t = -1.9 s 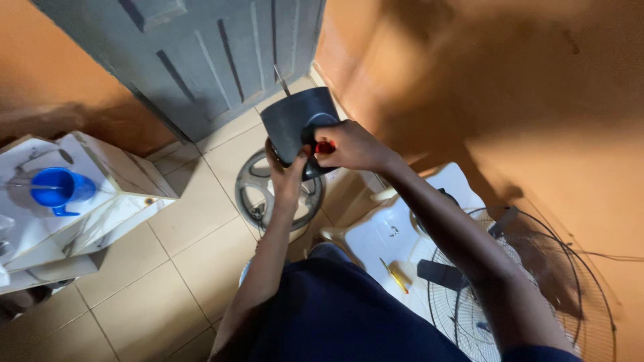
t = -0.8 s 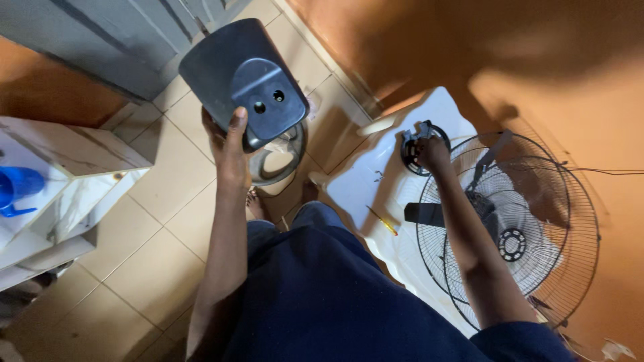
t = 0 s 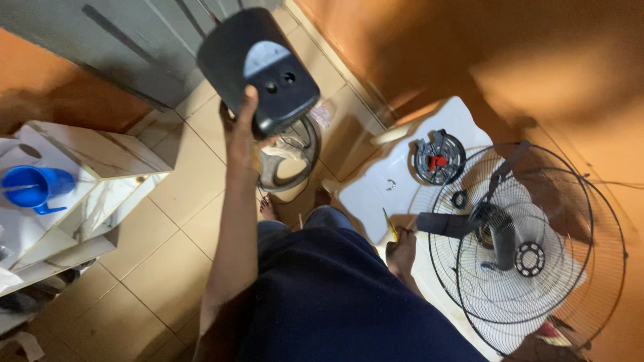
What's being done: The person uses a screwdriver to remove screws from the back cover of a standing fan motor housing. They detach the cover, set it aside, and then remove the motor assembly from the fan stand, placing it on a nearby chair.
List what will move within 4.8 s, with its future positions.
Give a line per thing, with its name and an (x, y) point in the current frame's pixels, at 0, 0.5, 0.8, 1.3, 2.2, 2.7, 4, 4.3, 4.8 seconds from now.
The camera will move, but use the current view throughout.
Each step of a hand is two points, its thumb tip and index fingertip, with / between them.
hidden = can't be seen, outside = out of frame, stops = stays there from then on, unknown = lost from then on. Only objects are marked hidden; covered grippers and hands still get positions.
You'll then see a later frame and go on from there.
black plastic motor cover: (258, 70) (250, 70) (246, 63) (228, 59) (191, 24) (190, 24) (211, 9) (217, 2) (216, 14)
yellow screwdriver: (391, 227) (341, 94) (326, 71) (299, 54) (243, 83) (240, 74) (258, 56) (269, 57) (265, 48)
left hand: (250, 91)/(225, 93) (242, 92)/(223, 92) (256, 114)/(217, 84) (231, 100)/(227, 87) (174, 56)/(201, 59) (174, 55)/(204, 57) (207, 40)/(171, 78) outside/(160, 51) (200, 5)/(184, 50)
right hand: (392, 240)/(396, 226) (331, 110)/(337, 85) (314, 85)/(308, 63) (292, 64)/(291, 47) (248, 91)/(253, 87) (240, 80)/(247, 75) (262, 67)/(262, 54) (274, 65)/(272, 54) (272, 51)/(271, 49)

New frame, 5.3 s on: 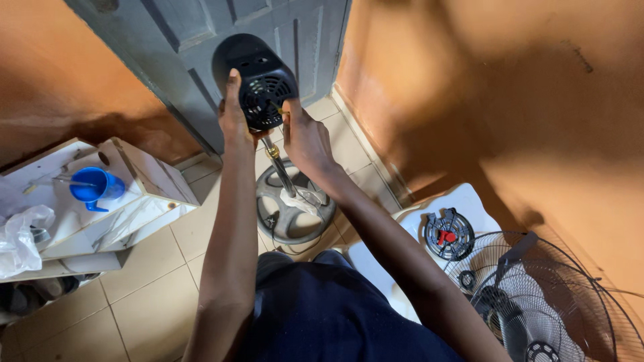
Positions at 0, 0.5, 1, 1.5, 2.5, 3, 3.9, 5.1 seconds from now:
black plastic motor cover: (255, 80) (256, 84) (262, 89) (272, 98) (313, 176) (343, 201) (431, 272) (358, 257)
yellow screwdriver: (281, 111) (280, 113) (287, 119) (293, 129) hidden hidden hidden (431, 222)
left hand: (232, 71)/(242, 83) (232, 78)/(249, 90) (242, 86)/(253, 99) (247, 94)/(267, 100) (326, 218)/(274, 187) (354, 249)/(314, 214) (396, 273)/(387, 229) (362, 262)/(361, 262)
right hand: (287, 119)/(287, 104) (286, 121)/(288, 104) (296, 128)/(294, 115) (308, 151)/(297, 140) (344, 192)/(326, 183) (359, 197)/(341, 190) (439, 257)/(419, 246) (417, 223)/(399, 236)

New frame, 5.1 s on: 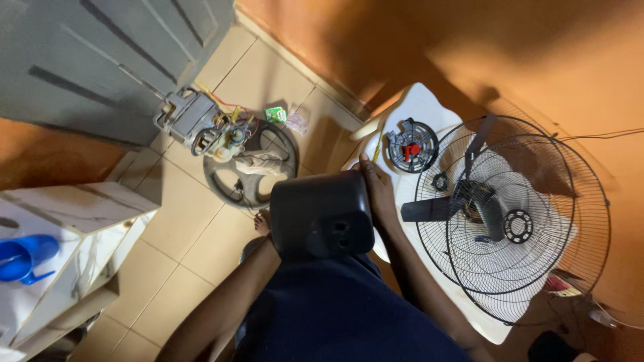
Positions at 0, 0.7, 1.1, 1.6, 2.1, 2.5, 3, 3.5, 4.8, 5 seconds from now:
black plastic motor cover: (322, 215) (328, 261) (320, 272) (323, 278) (316, 236) (300, 218) (328, 182) (354, 180) (386, 195) (386, 193)
yellow screwdriver: (377, 149) (536, 231) (418, 303) (407, 324) (378, 254) (388, 229) (375, 134) hidden hidden hidden
left hand: (329, 218)/(329, 217) (321, 271)/(326, 270) (310, 282)/(317, 279) (312, 284)/(319, 279) (318, 244)/(324, 237) (315, 211)/(321, 203) (321, 165)/(325, 158) (333, 171)/(336, 165) (320, 194)/(326, 196) (337, 201)/(340, 201)
right hand: (363, 157)/(353, 176) (548, 251)/(517, 222) (470, 320)/(450, 300) (441, 357)/(425, 339) (400, 268)/(408, 257) (411, 238)/(405, 222) (354, 145)/(356, 124) (363, 182)/(370, 137) (364, 226)/(406, 192) (356, 228)/(397, 193)

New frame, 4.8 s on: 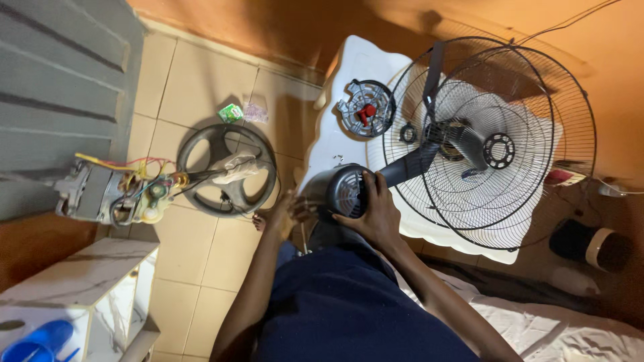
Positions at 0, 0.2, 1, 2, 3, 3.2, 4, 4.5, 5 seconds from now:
black plastic motor cover: (338, 193) (336, 193) (344, 190) (359, 199) (296, 222) stops
yellow screwdriver: hidden hidden (406, 183) (433, 208) (175, 187) (159, 178) (160, 193) (199, 174) (158, 171)
metal fan motor assembly: (111, 194) (111, 194) (111, 194) (111, 194) (75, 193) (36, 220) (9, 238) (61, 235) (94, 241)
fan stand with round base: (226, 170) (226, 170) (226, 170) (226, 170) (216, 184) (214, 187) (208, 192) (211, 197) (212, 207)
black fan blades: (439, 134) (439, 134) (439, 134) (448, 148) (420, 149) stops
left hand: (291, 191)/(299, 189) (309, 194)/(314, 189) (319, 175)/(325, 173) (338, 177)/(342, 181) (131, 182)/(97, 160) (129, 178)/(101, 162) (131, 174)/(91, 161) (118, 200)/(87, 179) (123, 209)/(100, 189)
right hand: (336, 220)/(368, 170) (330, 224)/(360, 174) (397, 187)/(389, 185) (424, 204)/(430, 194) (160, 202)/(167, 180) (136, 200)/(155, 166) (134, 217)/(144, 189) (165, 192)/(158, 179) (175, 185)/(164, 179)

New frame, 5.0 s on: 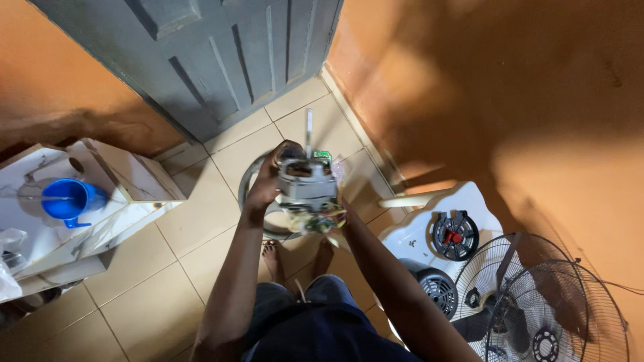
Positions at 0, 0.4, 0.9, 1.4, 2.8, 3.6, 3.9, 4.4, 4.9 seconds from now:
yellow screwdriver: (328, 171) (325, 150) (306, 162) hidden hidden hidden hidden (379, 129) (389, 132)
metal fan motor assembly: (309, 191) (219, 184) (275, 169) (338, 152) (375, 147) (366, 141) (358, 146) (351, 144) (387, 133)
fan stand with round base: (274, 209) (284, 205) (283, 218) (265, 208) (265, 205) (260, 208) stops
left hand: (302, 177)/(301, 153) (258, 174)/(245, 144) (272, 184)/(268, 150) (316, 182)/(306, 163) (295, 189)/(302, 153) (316, 171)/(310, 148) (315, 174)/(309, 150) (315, 170)/(308, 154) (322, 174)/(316, 154)
right hand: (302, 181)/(299, 171) (309, 160)/(300, 147) (287, 185)/(284, 160) (349, 177)/(353, 169) (396, 161)/(378, 149) (376, 164)/(371, 137) (380, 151)/(365, 139) (378, 139)/(365, 134) (410, 135)/(397, 136)

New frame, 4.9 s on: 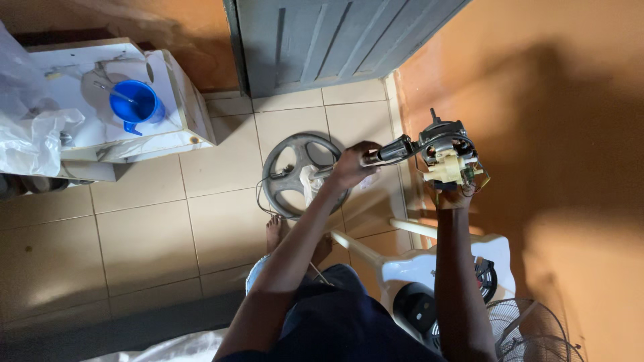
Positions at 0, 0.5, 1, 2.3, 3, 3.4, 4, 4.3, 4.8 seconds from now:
black plastic motor cover: (417, 310) (417, 310) (417, 310) (417, 310) (417, 310) (417, 310) (417, 310) (417, 310) (481, 325)
yellow screwdriver: (457, 155) (464, 161) (452, 159) (408, 199) (393, 194) (401, 198) (478, 310) outside (447, 341)
metal fan motor assembly: (448, 156) (429, 165) (421, 163) (385, 137) (374, 120) (379, 120) (372, 119) stops
left hand: (377, 169)/(380, 148) (381, 168)/(389, 144) (380, 160)/(387, 144) (393, 130)/(378, 108) (373, 101)/(361, 88) (379, 101)/(369, 86) (320, 153)/(318, 148) (391, 260)/(388, 259) (404, 297)/(402, 287)
right hand: (469, 165)/(456, 162) (458, 162)/(433, 157) (436, 160)/(438, 141) (411, 162)/(415, 140) (375, 157)/(390, 132) (380, 167)/(392, 132) (473, 295)/(466, 285) outside/(465, 357) (438, 327)/(445, 330)

